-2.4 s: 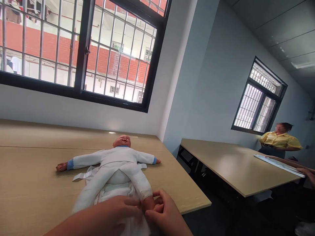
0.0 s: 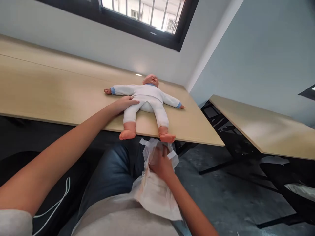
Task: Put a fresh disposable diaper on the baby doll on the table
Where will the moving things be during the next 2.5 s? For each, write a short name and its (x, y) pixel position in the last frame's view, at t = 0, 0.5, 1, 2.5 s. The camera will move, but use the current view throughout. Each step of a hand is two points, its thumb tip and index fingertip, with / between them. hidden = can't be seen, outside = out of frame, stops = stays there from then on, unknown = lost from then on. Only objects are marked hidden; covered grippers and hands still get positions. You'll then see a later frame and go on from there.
white disposable diaper: (156, 182) (158, 177) (155, 188) (152, 128)
right hand: (152, 167)/(157, 148) (160, 149)/(160, 147) (161, 158)/(158, 158) (162, 120)/(156, 118)

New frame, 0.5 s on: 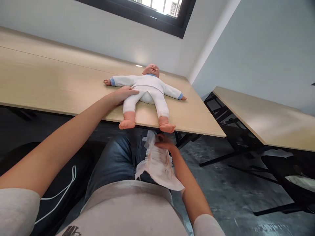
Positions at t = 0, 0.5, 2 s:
white disposable diaper: (158, 165) (155, 174) (152, 117)
right hand: (160, 139)/(161, 138) (161, 147)/(158, 147) (162, 108)/(156, 107)

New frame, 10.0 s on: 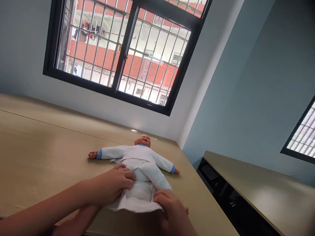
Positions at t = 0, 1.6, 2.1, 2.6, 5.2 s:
white disposable diaper: (138, 195) (140, 172) (137, 169) hidden (132, 173)
left hand: (123, 187)/(126, 197) (147, 161)/(150, 154) (146, 151)/(143, 149) unknown
right hand: (158, 211)/(152, 208) (155, 169)/(157, 170) (153, 186)/(151, 177) (158, 170)/(160, 172) (149, 183)/(150, 179)

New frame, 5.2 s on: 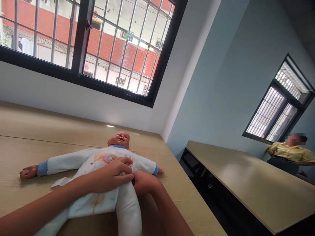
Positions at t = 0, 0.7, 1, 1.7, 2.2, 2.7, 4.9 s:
white disposable diaper: (97, 190) (100, 188) (101, 188) (99, 187) (101, 184) (96, 186) (94, 184)
left hand: (133, 175)/(126, 184) (129, 162)/(130, 167) (128, 168)/(131, 174) (129, 178)/(126, 184) (125, 183)/(121, 185) (128, 179)/(120, 186) (66, 178)/(61, 174)
right hand: (126, 196)/(127, 189) (134, 181)/(136, 177) (139, 171)/(142, 169) (140, 174)/(145, 167) (145, 170)/(148, 164) (145, 169)/(150, 163) (97, 163)/(104, 166)

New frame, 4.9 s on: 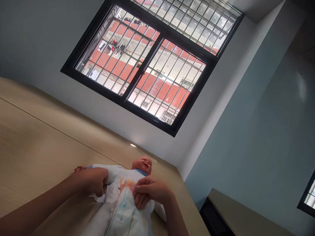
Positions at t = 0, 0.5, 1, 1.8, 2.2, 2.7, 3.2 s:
white disposable diaper: (123, 211) (114, 213) (118, 209) (123, 212) (125, 211) (126, 212) (126, 217)
right hand: (135, 188)/(137, 194) (105, 201)/(102, 208) (124, 203)/(122, 214) (115, 198)/(113, 209) (118, 195)/(115, 204) (123, 202)/(112, 206) (118, 199)/(118, 198)

